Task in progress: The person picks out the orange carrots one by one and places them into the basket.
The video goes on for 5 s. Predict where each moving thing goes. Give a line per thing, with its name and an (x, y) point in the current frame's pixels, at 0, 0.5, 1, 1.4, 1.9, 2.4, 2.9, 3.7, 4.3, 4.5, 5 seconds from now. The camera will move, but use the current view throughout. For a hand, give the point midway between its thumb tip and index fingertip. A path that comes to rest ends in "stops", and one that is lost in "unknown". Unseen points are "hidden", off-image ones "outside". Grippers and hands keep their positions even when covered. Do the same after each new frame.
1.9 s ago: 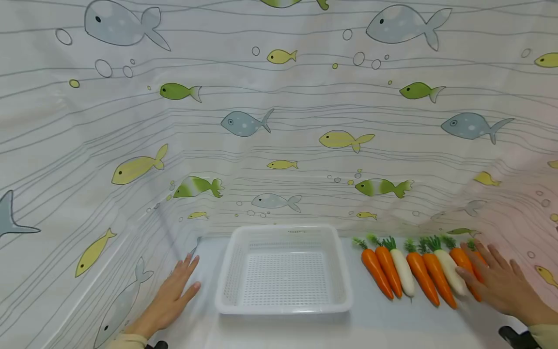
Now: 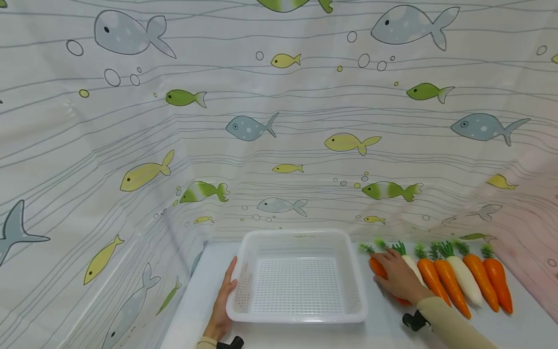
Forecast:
white plastic basket: (296, 278) (309, 279) (317, 278) (324, 279) (327, 277) (321, 274) (325, 275) (319, 269) stops
orange carrot: (380, 270) (380, 270) (380, 270) (380, 270) hidden hidden hidden hidden (389, 276) (390, 277) (392, 279)
left hand: (230, 268) (242, 267) (249, 266) (255, 265) (258, 265) (254, 267) (257, 267) (254, 262) stops
right hand: (368, 268) (370, 269) (373, 269) (370, 265) (369, 262) (369, 267) (368, 267) (368, 270) (370, 267) (375, 265) (383, 259)

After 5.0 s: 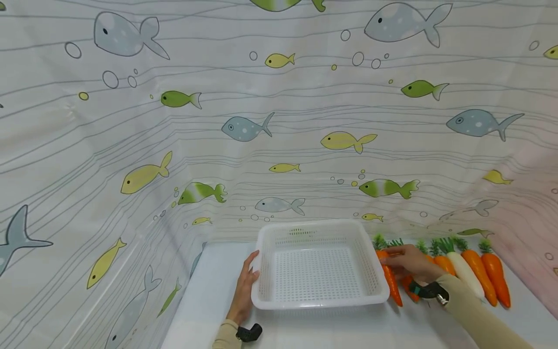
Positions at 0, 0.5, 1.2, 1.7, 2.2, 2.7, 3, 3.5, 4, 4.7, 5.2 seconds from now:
orange carrot: (390, 276) (389, 261) (383, 250) (367, 248) (348, 252) (331, 254) (324, 254) (313, 256) (304, 256) (292, 264) (285, 266)
right hand: (381, 257) (385, 246) (375, 233) (362, 231) (343, 236) (325, 238) (319, 239) (307, 242) (299, 243) (287, 249) (281, 251)

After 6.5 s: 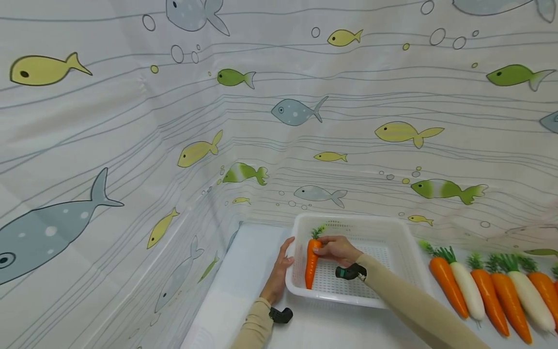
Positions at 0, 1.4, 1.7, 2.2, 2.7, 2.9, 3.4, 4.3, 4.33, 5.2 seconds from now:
right hand: (310, 247) (306, 253) (305, 254) (308, 253) (316, 250) (323, 247) (339, 245) (426, 247) (427, 247) (431, 265)

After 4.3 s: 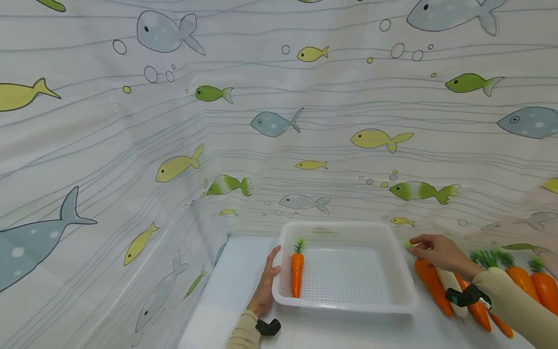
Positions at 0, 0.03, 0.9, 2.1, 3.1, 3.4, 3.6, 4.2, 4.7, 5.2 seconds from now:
orange carrot: (433, 284) (433, 284) (433, 284) (427, 290) (415, 274) (415, 272) (414, 265) (413, 250) (393, 245) (375, 252)
right hand: (408, 248) (409, 248) (414, 266) (411, 276) (409, 259) (410, 254) (410, 247) (411, 232) (387, 230) (369, 235)

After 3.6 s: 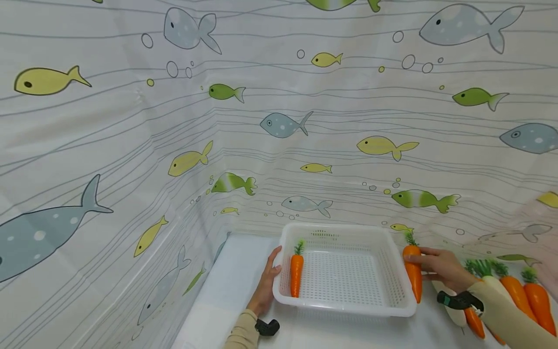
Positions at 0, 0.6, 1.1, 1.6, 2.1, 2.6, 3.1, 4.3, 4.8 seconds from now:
orange carrot: (413, 270) (413, 255) (394, 250) (376, 255) (358, 260) (346, 264) (338, 268) (318, 274) (312, 274)
right hand: (409, 253) (410, 238) (388, 235) (369, 240) (350, 245) (338, 249) (329, 254) (311, 263) (306, 264)

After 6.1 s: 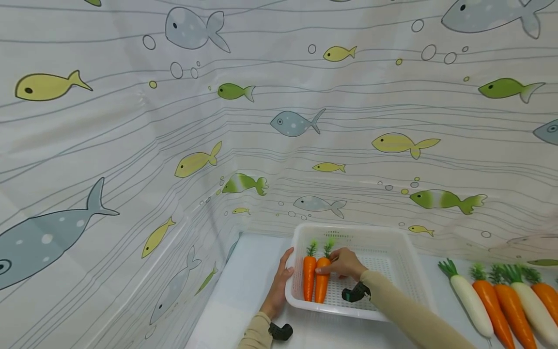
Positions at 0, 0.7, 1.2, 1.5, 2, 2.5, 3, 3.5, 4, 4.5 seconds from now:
right hand: (319, 268) (319, 270) (321, 270) (323, 270) (326, 264) (329, 257) (346, 261) (415, 252) (477, 269) (486, 285)

